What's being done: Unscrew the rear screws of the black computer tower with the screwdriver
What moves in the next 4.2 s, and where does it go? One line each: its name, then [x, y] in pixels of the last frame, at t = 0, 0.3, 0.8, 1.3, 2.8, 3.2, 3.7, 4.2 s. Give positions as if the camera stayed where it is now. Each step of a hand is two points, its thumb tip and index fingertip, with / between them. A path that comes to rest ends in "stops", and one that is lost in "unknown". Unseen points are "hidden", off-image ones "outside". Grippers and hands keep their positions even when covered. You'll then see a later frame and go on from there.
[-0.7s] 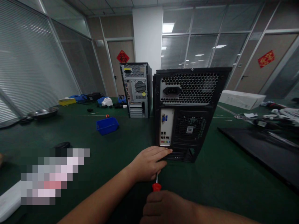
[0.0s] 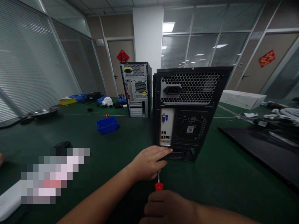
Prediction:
red-handled screwdriver: [159, 185] [156, 186] [155, 185] [155, 185] [150, 184] [155, 185] [155, 185] [151, 182]
right hand: outside outside outside outside outside/[131, 219] outside/[146, 220] outside/[142, 220] outside/[137, 219]

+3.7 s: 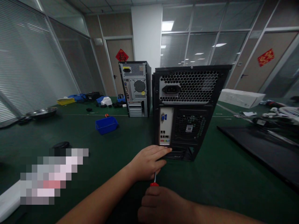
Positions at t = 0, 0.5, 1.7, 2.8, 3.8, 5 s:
right hand: outside/[141, 220] outside/[137, 219] outside outside outside/[135, 222] outside

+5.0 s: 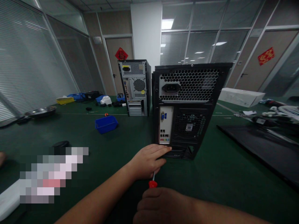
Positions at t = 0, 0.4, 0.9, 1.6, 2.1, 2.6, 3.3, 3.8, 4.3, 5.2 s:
right hand: outside outside outside outside outside outside/[134, 223] outside/[137, 223] outside/[143, 223] outside/[135, 221] outside/[134, 220]

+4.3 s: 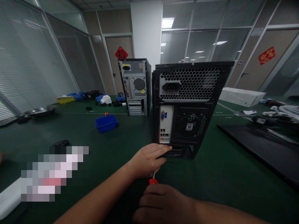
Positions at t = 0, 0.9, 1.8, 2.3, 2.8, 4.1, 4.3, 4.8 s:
red-handled screwdriver: [153, 181] [151, 181] [158, 183] [153, 183] [157, 182] [153, 179] [151, 180] [158, 188]
left hand: [160, 163]/[165, 161] [161, 163]/[165, 161] [159, 164]/[166, 161] [160, 163]/[168, 159] [160, 161]/[169, 155] [157, 151]/[163, 138] stops
right hand: outside/[136, 219] outside/[134, 219] outside outside outside/[143, 223] outside outside/[135, 217] outside

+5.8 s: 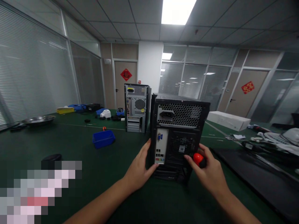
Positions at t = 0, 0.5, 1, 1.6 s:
red-handled screwdriver: [198, 159] [196, 160] [192, 166] [207, 164]
black computer tower: [178, 136] [178, 137] [168, 138] [180, 143]
left hand: [156, 164]/[151, 140] [165, 148]/[154, 125] [153, 142]/[151, 127] [167, 158]/[151, 133]
right hand: [188, 156]/[194, 145] [185, 158]/[189, 145] [180, 164]/[176, 149] [194, 168]/[188, 159]

